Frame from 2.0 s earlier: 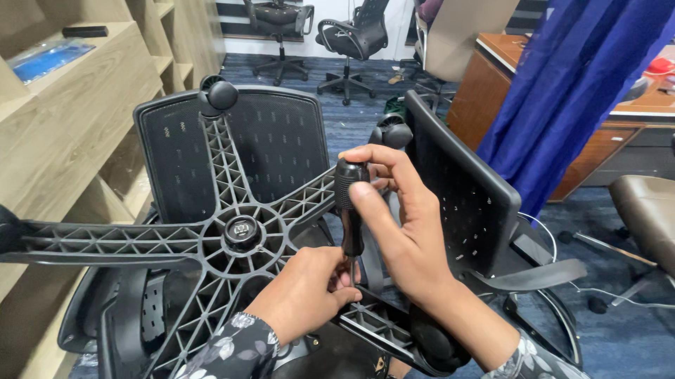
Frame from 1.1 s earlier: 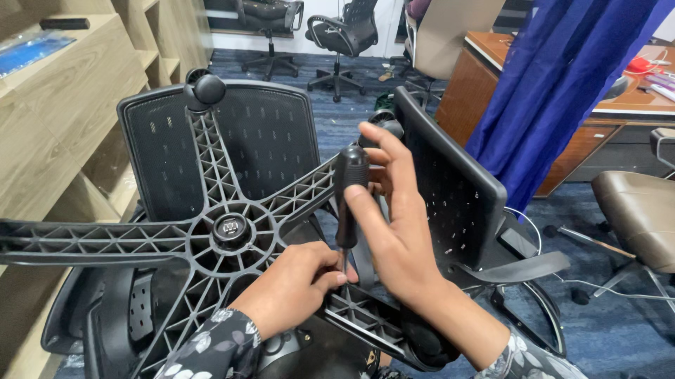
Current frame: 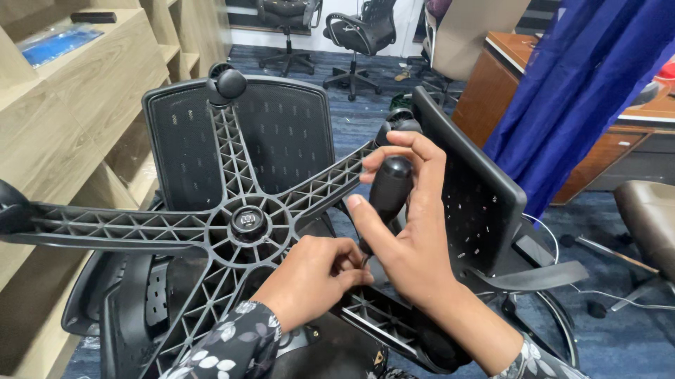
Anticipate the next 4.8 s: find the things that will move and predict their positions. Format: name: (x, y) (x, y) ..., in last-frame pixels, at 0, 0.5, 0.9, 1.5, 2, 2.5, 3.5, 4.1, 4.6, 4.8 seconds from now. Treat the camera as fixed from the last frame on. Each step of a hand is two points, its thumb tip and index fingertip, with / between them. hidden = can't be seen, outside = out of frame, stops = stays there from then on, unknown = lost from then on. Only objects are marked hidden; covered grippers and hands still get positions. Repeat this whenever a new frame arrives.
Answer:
black-handled screwdriver: (384, 205) (389, 203) (391, 210) (386, 209) (378, 203) (390, 215) (380, 208) (394, 216) stops
left hand: (370, 278)/(357, 271) (363, 267)/(372, 255) (367, 270)/(366, 265) (365, 275)/(376, 272) (387, 281)/(378, 253) (375, 282)/(370, 276) (373, 276)/(361, 268) (372, 285)/(365, 275) (365, 281)/(373, 275) (365, 276)/(368, 266)
right hand: (354, 204)/(393, 137) (371, 192)/(396, 139) (361, 198)/(396, 140) (353, 203)/(396, 142) (358, 203)/(399, 143) (363, 206)/(405, 146) (361, 207)/(403, 146) (366, 204)/(407, 148) (375, 201)/(414, 149) (376, 203)/(417, 150)

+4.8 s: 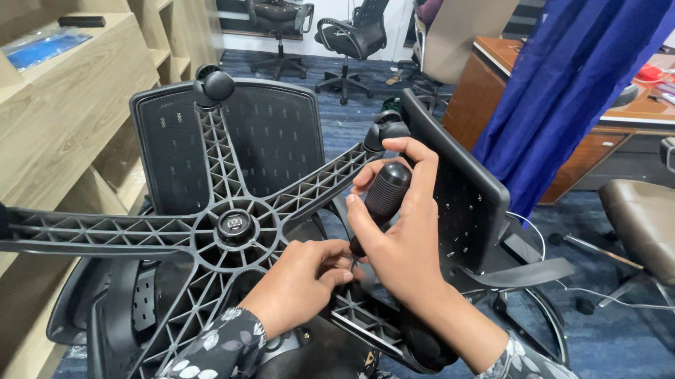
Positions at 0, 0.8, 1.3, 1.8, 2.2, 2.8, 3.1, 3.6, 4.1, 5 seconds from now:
left hand: (349, 272)/(352, 262) (353, 277)/(366, 270) (367, 283)/(341, 277) (356, 284)/(347, 279) (365, 278)/(363, 250) (357, 284)/(349, 277) (359, 280)/(358, 242) (347, 277)/(350, 273) (350, 273)/(362, 269) (352, 274)/(370, 260)
right hand: (354, 199)/(391, 146) (357, 199)/(392, 147) (354, 201)/(389, 148) (350, 204)/(384, 151) (353, 202)/(384, 152) (347, 211)/(378, 156) (347, 209)/(375, 156) (347, 204)/(379, 151) stops

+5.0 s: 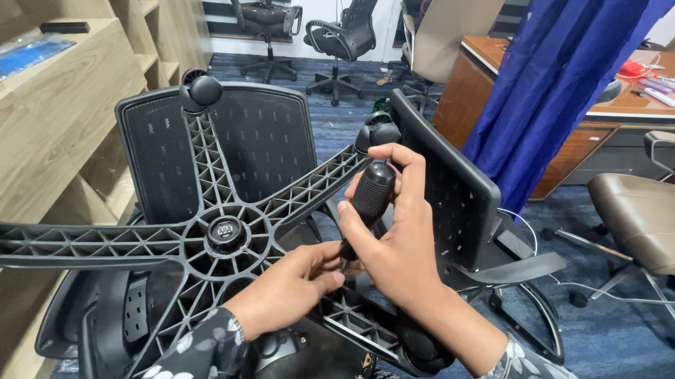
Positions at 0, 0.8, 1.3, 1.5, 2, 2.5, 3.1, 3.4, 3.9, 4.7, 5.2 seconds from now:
black-handled screwdriver: (366, 207) (367, 211) (368, 212) (364, 210) (363, 206) (361, 202) (361, 204) (367, 207) (357, 213) (356, 204) (346, 201)
left hand: (349, 277)/(367, 262) (357, 282)/(356, 267) (353, 279)/(362, 277) (356, 282)/(347, 274) (352, 283)/(370, 266) (351, 277)/(355, 276) (364, 281)/(360, 252) (347, 273)/(362, 274) (358, 280)/(338, 271) (351, 280)/(360, 281) (365, 275)/(362, 247)
right hand: (346, 204)/(374, 151) (342, 203)/(371, 152) (342, 202)/(372, 152) (333, 204)/(363, 150) (334, 193)/(361, 147) (336, 200)/(368, 147) (336, 192)/(364, 149) (353, 190)/(367, 150) (321, 208)/(356, 151) (327, 195)/(356, 137) (312, 200)/(345, 137)

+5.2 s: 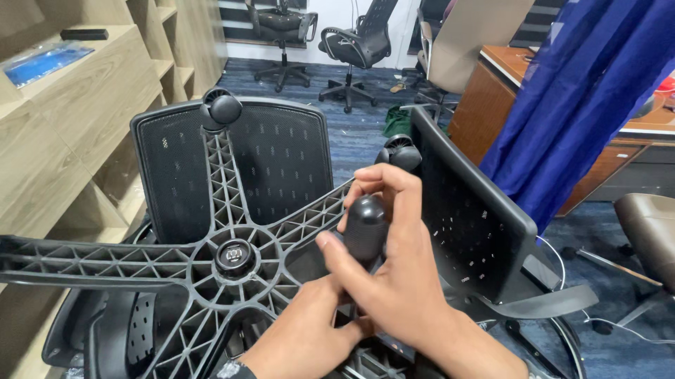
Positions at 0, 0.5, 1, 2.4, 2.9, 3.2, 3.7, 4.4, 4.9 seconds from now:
black-handled screwdriver: (362, 240) (362, 226) (373, 245) (376, 251) (378, 253) (381, 255) (349, 253) (345, 252) (365, 248)
left hand: (379, 321)/(376, 287) (359, 311)/(361, 309) (367, 327)/(350, 317) (355, 308)/(373, 309) (356, 322)/(349, 310) (354, 304)/(378, 296) (361, 313)/(346, 295) (345, 316)/(367, 292) (358, 329)/(348, 326)
right hand: (324, 242)/(364, 176) (340, 220)/(377, 168) (350, 240)/(378, 200) (355, 238)/(384, 168) (359, 246)/(377, 190) (360, 242)/(380, 196) (350, 259)/(376, 199) (329, 265)/(349, 205) (345, 272)/(369, 204)

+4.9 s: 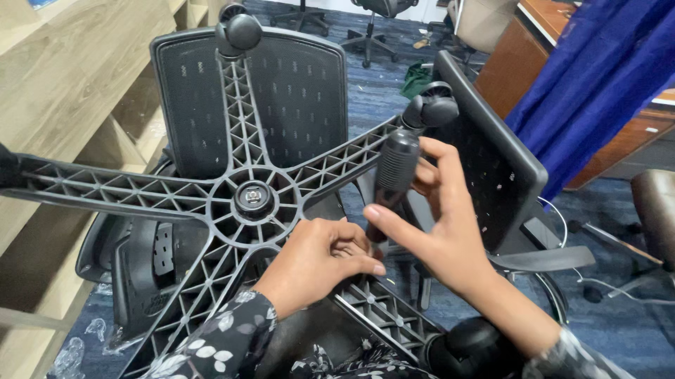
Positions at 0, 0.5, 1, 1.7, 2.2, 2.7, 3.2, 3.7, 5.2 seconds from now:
black-handled screwdriver: (389, 192) (415, 202) (450, 175) (460, 189) (442, 220) (447, 245) (447, 238) (409, 230) (424, 234)
left hand: (373, 272)/(363, 268) (384, 275)/(366, 259) (359, 256)/(384, 245) (397, 277)/(414, 259) (401, 292)/(414, 281) (404, 305)/(398, 293) (393, 295)/(392, 266) (388, 293)/(394, 280) (389, 306)/(392, 292)
right hand: (369, 212)/(401, 143) (386, 226)/(404, 187) (440, 208)/(489, 124) (452, 228)/(505, 145) (430, 250)/(459, 165) (416, 269)/(439, 215) (397, 278)/(418, 226) (393, 285)/(414, 244) (436, 290)/(437, 249)

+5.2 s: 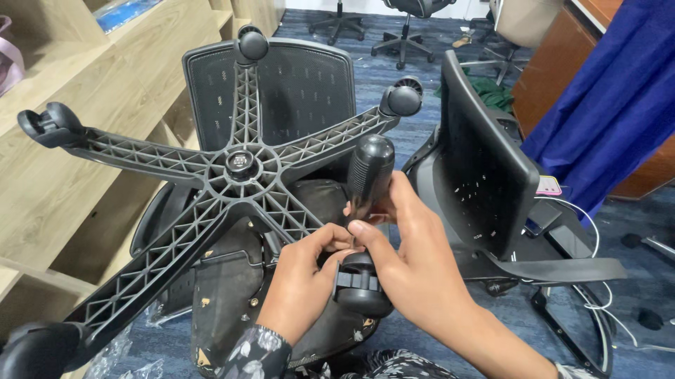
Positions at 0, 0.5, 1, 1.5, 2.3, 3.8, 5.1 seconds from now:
black-handled screwdriver: (365, 189) (347, 203) (354, 198) (351, 186) (351, 195) (361, 194) (353, 192)
left hand: (344, 254)/(349, 244) (341, 254)/(350, 243) (341, 256)/(341, 237) (346, 257)/(343, 243) (351, 253)/(340, 246) (373, 225)/(358, 203) (385, 218)/(386, 171)
right hand: (357, 226)/(359, 194) (323, 243)/(332, 197) (332, 226)/(337, 173) (330, 216)/(339, 116) (341, 166)/(343, 143) (353, 171)/(337, 119) (367, 159)/(327, 88)

